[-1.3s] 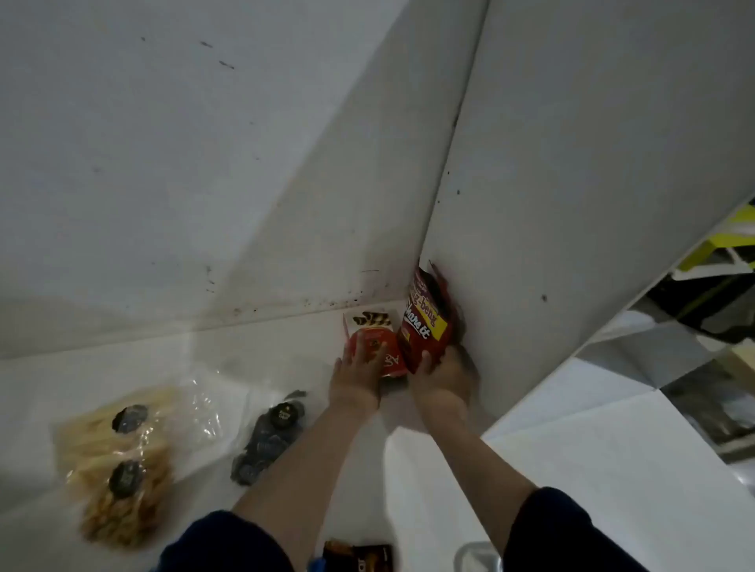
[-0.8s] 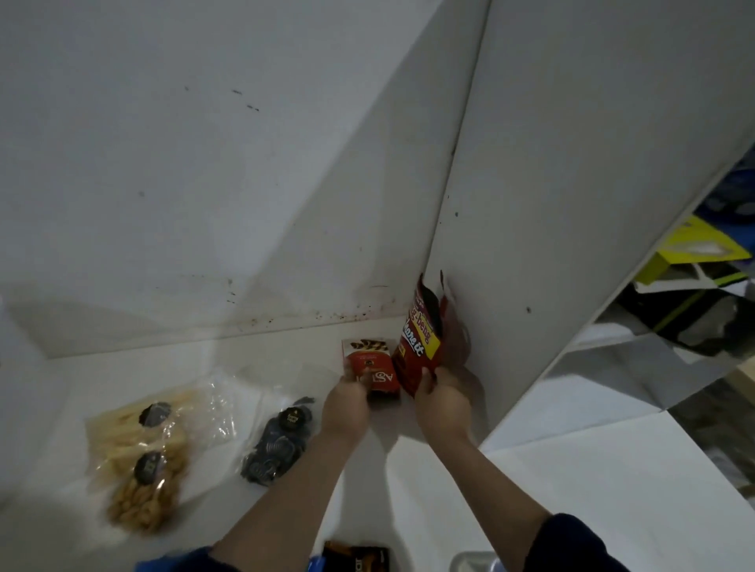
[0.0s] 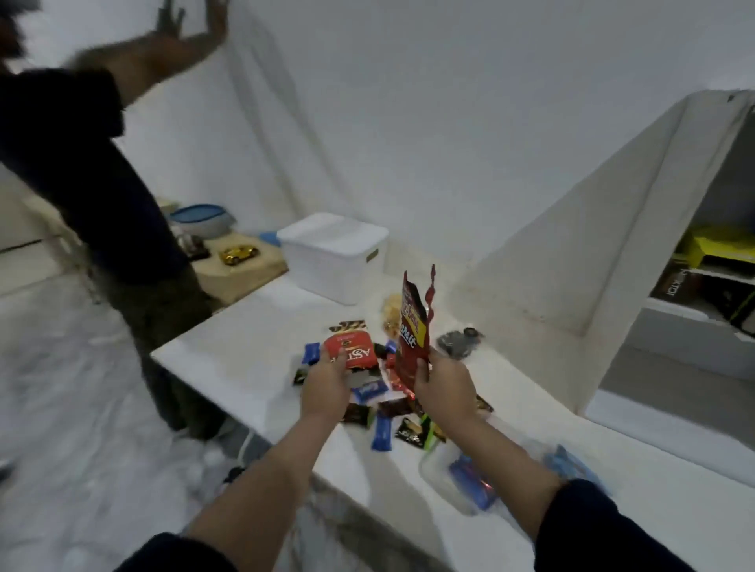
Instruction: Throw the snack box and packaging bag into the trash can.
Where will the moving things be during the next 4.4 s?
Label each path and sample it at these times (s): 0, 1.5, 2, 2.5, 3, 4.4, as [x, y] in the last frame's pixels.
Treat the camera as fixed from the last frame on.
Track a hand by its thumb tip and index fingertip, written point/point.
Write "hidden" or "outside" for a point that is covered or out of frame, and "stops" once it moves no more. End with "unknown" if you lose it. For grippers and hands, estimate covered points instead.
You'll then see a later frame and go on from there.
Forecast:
red Astor snack box: [350, 347] outside outside hidden hidden hidden
red snack pouch: [414, 327] outside outside hidden hidden hidden
left hand: [336, 372]/[341, 345] outside outside outside/[83, 552] [475, 517]/[433, 432] outside/[746, 244]
right hand: [423, 356]/[420, 357] outside/[126, 568] outside/[122, 566] [150, 561]/[200, 517] [521, 523]/[559, 492] outside

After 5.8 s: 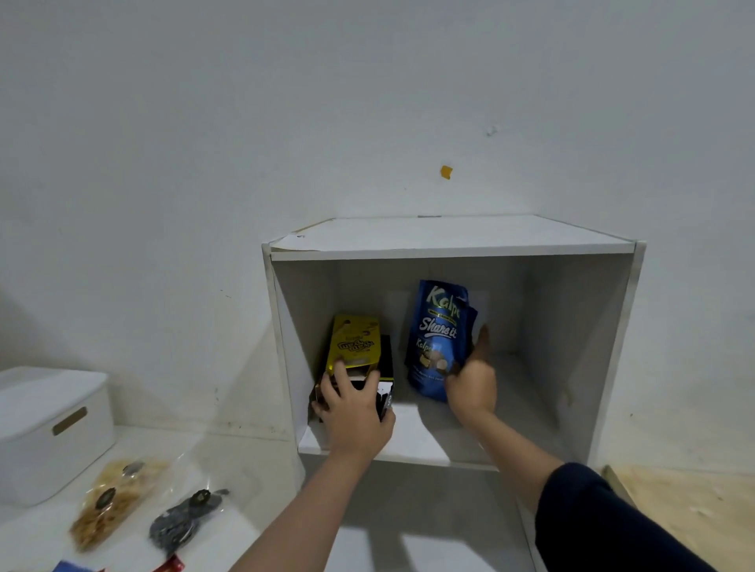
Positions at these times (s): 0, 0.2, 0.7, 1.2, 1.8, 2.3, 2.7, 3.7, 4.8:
yellow and black snack boxes: [355, 360] [357, 357] [358, 362] [362, 355] [363, 350] [380, 348] [379, 356] outside hidden
blue Kalpa snack pouches: [439, 340] [441, 339] [444, 344] [445, 342] [445, 340] [461, 343] [468, 348] [424, 569] hidden
left hand: [386, 409]/[372, 374] [382, 409]/[374, 374] [384, 421]/[373, 383] [398, 400]/[372, 360] [398, 396]/[383, 357] [385, 396]/[388, 370] [372, 410]/[383, 378] outside unknown
right hand: [454, 371]/[492, 327] [457, 371]/[488, 328] [460, 369]/[486, 329] [462, 370]/[484, 328] [462, 369]/[482, 330] [476, 369]/[489, 336] [485, 372]/[497, 347] outside/[489, 540] unknown

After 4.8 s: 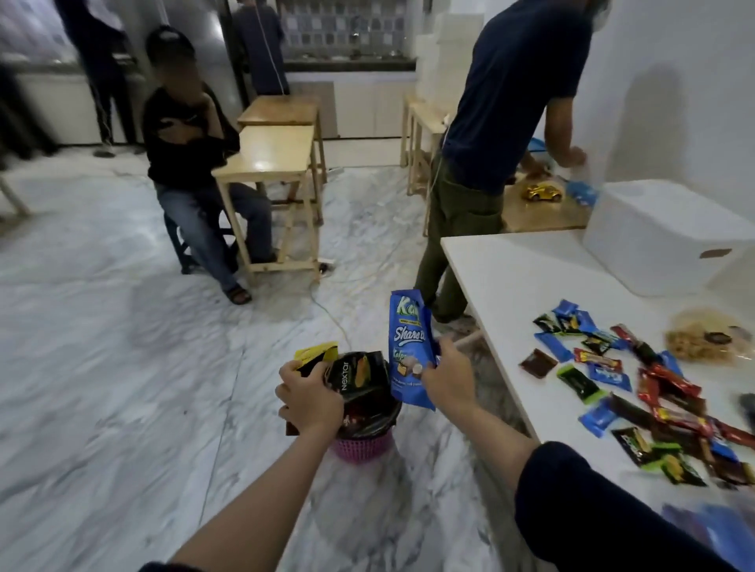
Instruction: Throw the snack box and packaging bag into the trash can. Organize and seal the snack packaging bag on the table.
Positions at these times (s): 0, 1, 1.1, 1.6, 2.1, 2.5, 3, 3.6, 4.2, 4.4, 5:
yellow and black snack boxes: [334, 374] [348, 363] [348, 362] [338, 366] hidden hidden hidden hidden hidden hidden hidden
blue Kalpa snack pouches: [410, 348] [387, 352] [385, 352] [360, 352] [359, 357] [374, 347] [374, 347] hidden hidden hidden hidden
clear bag of brown snacks: [702, 344] [702, 344] [702, 344] [702, 344] [702, 344] [702, 344] [702, 344] [702, 344] [701, 347] [701, 344] [743, 290]
left hand: [326, 394]/[327, 368] [345, 369]/[337, 367] [352, 368]/[340, 370] [337, 368]/[332, 379] [344, 363]/[336, 375] [386, 339]/[376, 347] [532, 319]/[520, 318] [675, 321]/[663, 319] [705, 330]/[704, 332] [709, 321]/[711, 325] outside
right hand: [426, 360]/[430, 345] [401, 361]/[402, 356] [399, 360]/[400, 355] [372, 358]/[375, 353] [379, 365]/[388, 358] [411, 345]/[431, 341] [556, 347]/[573, 347] [720, 370]/[746, 377] [740, 356]/outside outside outside

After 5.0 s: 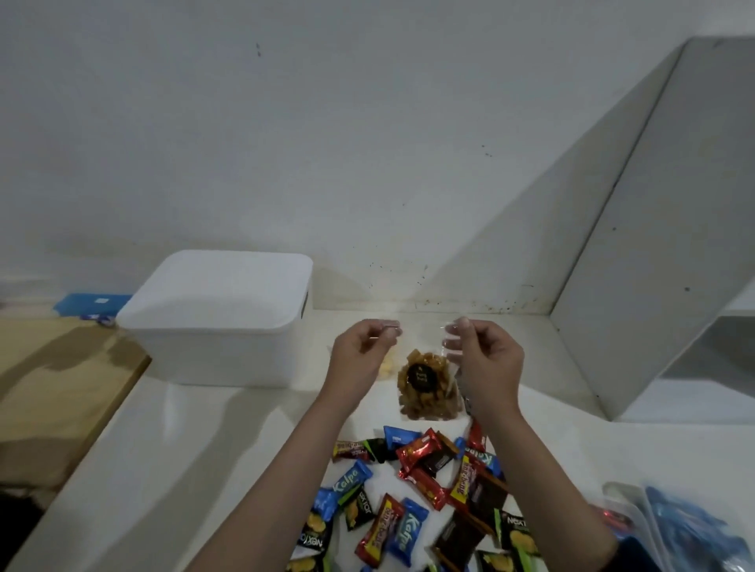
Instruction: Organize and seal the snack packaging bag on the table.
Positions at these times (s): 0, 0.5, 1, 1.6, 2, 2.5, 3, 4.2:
clear bag of brown snacks: [426, 382] [458, 395] [489, 392] [486, 371] [492, 366] [495, 373] [495, 372] [485, 368]
left hand: [393, 330]/[398, 326] [429, 324]/[439, 322] [453, 314]/[464, 320] [454, 299]/[463, 309] [460, 297]/[473, 307] [475, 304]/[487, 311] [482, 304]/[494, 312] [483, 305]/[485, 310]
right hand: [464, 321]/[452, 327] [509, 335]/[502, 336] [536, 318]/[529, 325] [531, 307]/[526, 313] [525, 304]/[523, 310] [526, 309]/[519, 313] [509, 309]/[511, 312] [512, 307]/[513, 312]

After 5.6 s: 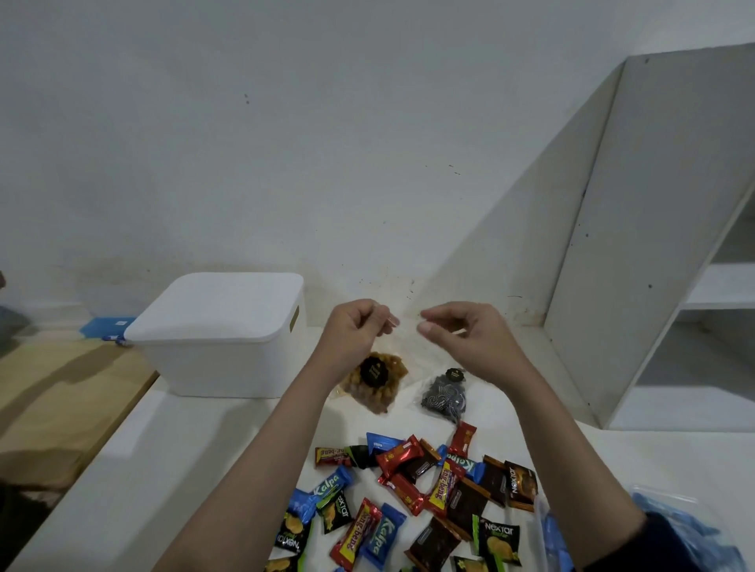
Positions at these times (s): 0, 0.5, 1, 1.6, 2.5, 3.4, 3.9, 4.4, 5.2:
clear bag of brown snacks: [375, 376] [437, 390] [419, 392] [409, 396] [395, 399] [445, 390] [513, 411] [509, 406] [524, 418]
left hand: [384, 305]/[397, 322] [413, 327]/[411, 347] [411, 352]/[412, 352] [400, 357]/[401, 358] [389, 361]/[390, 361] [450, 383]/[433, 381] [505, 407]/[489, 390] [461, 377]/[461, 366] [441, 383]/[430, 366]
right hand: [419, 325]/[417, 317] [419, 355]/[422, 360] [412, 361]/[416, 371] [421, 362]/[415, 368] [411, 362]/[407, 365] [465, 371]/[471, 370] [530, 399]/[532, 402] [502, 388]/[506, 376] [464, 379]/[465, 366]

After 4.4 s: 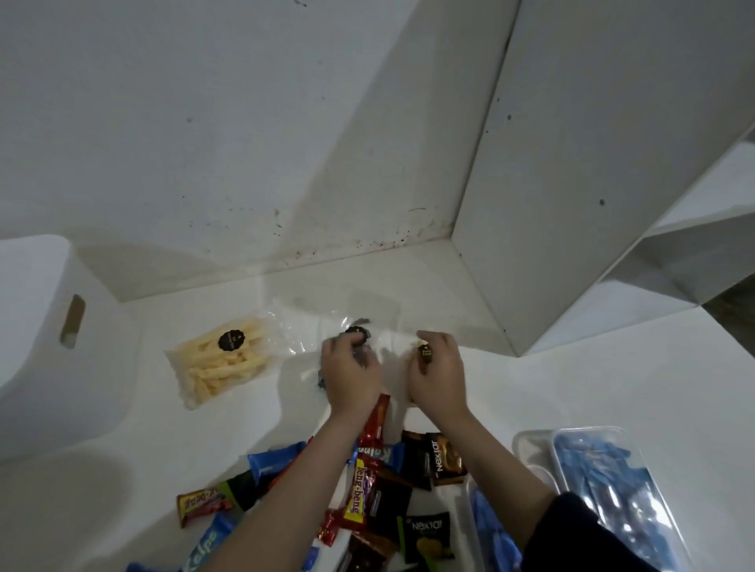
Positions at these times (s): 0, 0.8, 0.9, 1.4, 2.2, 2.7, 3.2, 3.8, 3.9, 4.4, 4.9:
clear bag of brown snacks: [425, 362] [443, 374] [443, 374] [443, 374] [443, 374] [443, 374] [443, 374] [443, 374] [443, 374] hidden hidden
clear bag of dark snacks: [348, 353] [343, 386] [345, 402] [309, 487] [335, 530] [326, 535] [331, 534] [317, 546] [317, 550] [325, 542] [301, 546]
left hand: [364, 348]/[362, 332] [335, 392]/[317, 361] [313, 395]/[315, 382] [245, 461]/[259, 459] [204, 492]/[238, 497] [206, 489]/[228, 513] [271, 511]/[279, 522] [260, 515]/[254, 528] [281, 524]/[262, 524] [288, 514]/[269, 524] [245, 500]/[231, 531]
right hand: [416, 352]/[418, 331] [366, 377]/[365, 354] [368, 393]/[362, 379] [358, 448]/[351, 439] [371, 447]/[363, 479] [366, 453]/[358, 487] [362, 459]/[350, 483] [322, 502]/[314, 506] [320, 503]/[309, 514] [315, 507]/[304, 524] [321, 479]/[286, 552]

